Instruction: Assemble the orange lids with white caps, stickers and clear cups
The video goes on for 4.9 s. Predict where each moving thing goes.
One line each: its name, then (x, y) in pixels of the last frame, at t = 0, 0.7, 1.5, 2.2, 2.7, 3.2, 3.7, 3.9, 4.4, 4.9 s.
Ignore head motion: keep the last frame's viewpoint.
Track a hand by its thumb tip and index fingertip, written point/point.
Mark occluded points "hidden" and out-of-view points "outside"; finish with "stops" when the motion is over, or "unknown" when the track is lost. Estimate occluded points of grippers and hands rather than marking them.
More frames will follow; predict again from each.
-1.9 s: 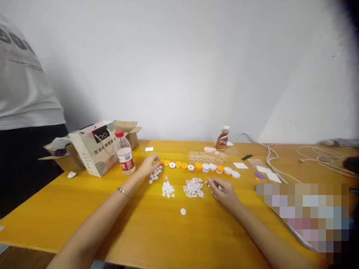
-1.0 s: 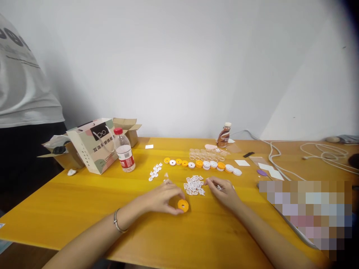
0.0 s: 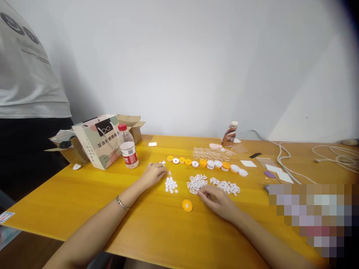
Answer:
orange round lid: (187, 205) (187, 205) (187, 206) (189, 204) (188, 204) (189, 204) (191, 199) (190, 192) (188, 183) (189, 185)
left hand: (166, 172)/(167, 173) (168, 174)/(170, 175) (182, 194)/(183, 195) (186, 204)/(186, 205) (187, 202)/(187, 201) (185, 205)/(185, 204) (188, 200)/(188, 199) (186, 191)/(187, 189) (178, 192)/(178, 194) (180, 194)/(180, 195)
right hand: (200, 192)/(199, 198) (195, 199)/(194, 204) (190, 212)/(185, 198) (190, 208)/(187, 195) (190, 208)/(187, 198) (190, 209)/(186, 197) (189, 204)/(187, 195) (189, 196)/(188, 188) (188, 186)/(189, 179) (190, 188)/(189, 180)

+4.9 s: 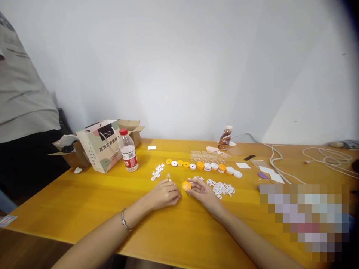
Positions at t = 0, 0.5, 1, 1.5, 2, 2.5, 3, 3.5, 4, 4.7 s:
orange round lid: (187, 186) (185, 190) (185, 189) (187, 189) (186, 191) (184, 195) (183, 195) (183, 197) (183, 191) (182, 194)
small white gear: (187, 188) (186, 191) (185, 192) (187, 192) (185, 194) (183, 197) (182, 197) (182, 199) (183, 193) (183, 197)
small white gear: hidden hidden hidden hidden (170, 185) (182, 191) (183, 190) (183, 189) (183, 188) (182, 192)
left hand: (178, 195)/(178, 196) (180, 194)/(182, 194) (174, 185)/(178, 184) (168, 192)/(168, 191) (171, 186)/(173, 188) (182, 190)/(185, 191) (183, 191)/(183, 193) (184, 192)/(182, 188) (182, 186)/(185, 188) (206, 167)/(208, 167)
right hand: (188, 189)/(187, 181) (185, 194)/(184, 185) (186, 193)/(186, 184) (188, 190)/(187, 184) (186, 193)/(186, 186) (183, 196)/(181, 189) (182, 196)/(185, 185) (183, 197)/(185, 188) (185, 195)/(186, 186) (183, 200)/(184, 190)

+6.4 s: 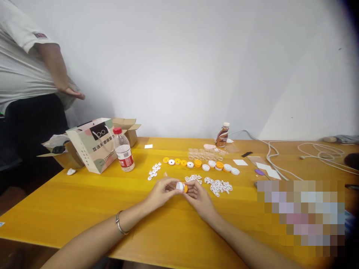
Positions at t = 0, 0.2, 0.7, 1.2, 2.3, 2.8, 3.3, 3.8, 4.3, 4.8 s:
white round cap: (179, 187) (180, 188) (180, 191) (181, 192) (187, 208) stops
white perforated wheel: hidden hidden hidden hidden hidden (214, 185) (199, 177) (189, 185) stops
left hand: (181, 191)/(181, 183) (182, 192)/(182, 187) (183, 193)/(182, 190) (183, 197)/(182, 192) (190, 220)/(195, 201) (185, 194)/(190, 194) (181, 194)/(182, 193) (181, 187)/(183, 185) (183, 188)/(184, 184) (185, 189)/(187, 183)
right hand: (182, 192)/(185, 186) (183, 193)/(183, 187) (184, 197)/(181, 188) (186, 198)/(181, 188) (215, 189)/(218, 188) (217, 189)/(215, 191) (199, 179)/(198, 175) (190, 187)/(190, 182) (190, 188)/(190, 182) (188, 191)/(189, 184)

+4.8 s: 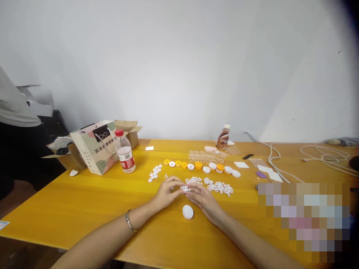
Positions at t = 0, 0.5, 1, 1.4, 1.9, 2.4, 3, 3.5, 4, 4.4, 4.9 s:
white perforated wheel: (187, 189) (188, 190) (189, 192) (189, 192) (198, 182) (192, 185) (188, 189) stops
left hand: (185, 191)/(187, 185) (185, 192)/(188, 187) (187, 195)/(190, 189) (187, 195)/(190, 189) (181, 192)/(187, 185) (182, 192)/(183, 192) (181, 189)/(181, 190) (180, 188)/(184, 188) (181, 188)/(185, 184) (183, 190)/(186, 185) (185, 191)/(188, 186)
right hand: (188, 193)/(189, 187) (189, 192)/(189, 186) (188, 193)/(188, 186) (187, 192)/(188, 186) (198, 180)/(201, 175) (192, 187)/(191, 180) (189, 190)/(189, 189) (188, 192)/(187, 185) (188, 191)/(188, 186) (189, 191)/(185, 185) (188, 193)/(184, 187)

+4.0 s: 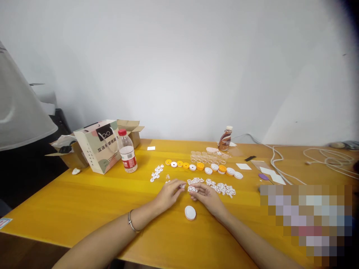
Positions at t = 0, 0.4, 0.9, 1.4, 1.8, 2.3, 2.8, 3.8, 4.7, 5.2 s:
white round cap: (190, 213) (190, 213) (190, 213) (190, 213) (190, 213) (190, 213) (190, 213) (190, 209) (192, 199) (193, 194)
white perforated wheel: (183, 186) (186, 188) (187, 190) (188, 191) (189, 191) (190, 190) (188, 188) (189, 203) (192, 197) (193, 193)
white perforated wheel: (192, 189) (191, 189) (190, 191) (191, 191) (191, 191) (192, 190) (189, 188) (190, 204) (193, 198) (194, 194)
left hand: (184, 189)/(187, 184) (185, 190)/(189, 185) (188, 191)/(191, 186) (188, 192)/(191, 186) (188, 193)/(191, 187) (189, 192)/(190, 186) (188, 189)/(188, 187) (189, 207)/(190, 203) (190, 162)/(189, 160) (196, 157)/(194, 153)
right hand: (190, 191)/(190, 186) (192, 191)/(188, 185) (191, 194)/(187, 187) (191, 193)/(187, 187) (190, 193)/(187, 188) (191, 191)/(190, 188) (191, 190)/(190, 187) (190, 216)/(188, 205) (191, 206)/(190, 198) (192, 203)/(191, 192)

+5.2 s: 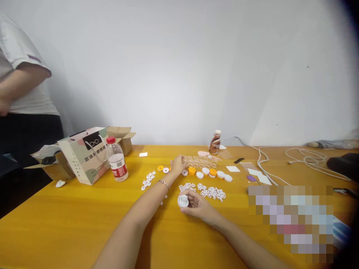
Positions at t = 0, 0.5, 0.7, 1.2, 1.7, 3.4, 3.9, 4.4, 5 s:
white round cap: (183, 201) (182, 197) (182, 197) (182, 200) hidden hidden hidden (234, 166) (233, 169)
clear plastic cup: (186, 162) (175, 188) (175, 188) (178, 196) (178, 198) hidden hidden (235, 162) (234, 165)
left hand: (187, 162)/(185, 157) (172, 185)/(173, 179) (175, 189)/(176, 180) (179, 196)/(179, 189) (179, 199)/(181, 183) (190, 258)/(200, 221) outside/(205, 232) (192, 268)/(204, 232) (144, 184)/(143, 181)
right hand: (182, 210)/(181, 198) (180, 202)/(178, 192) stops

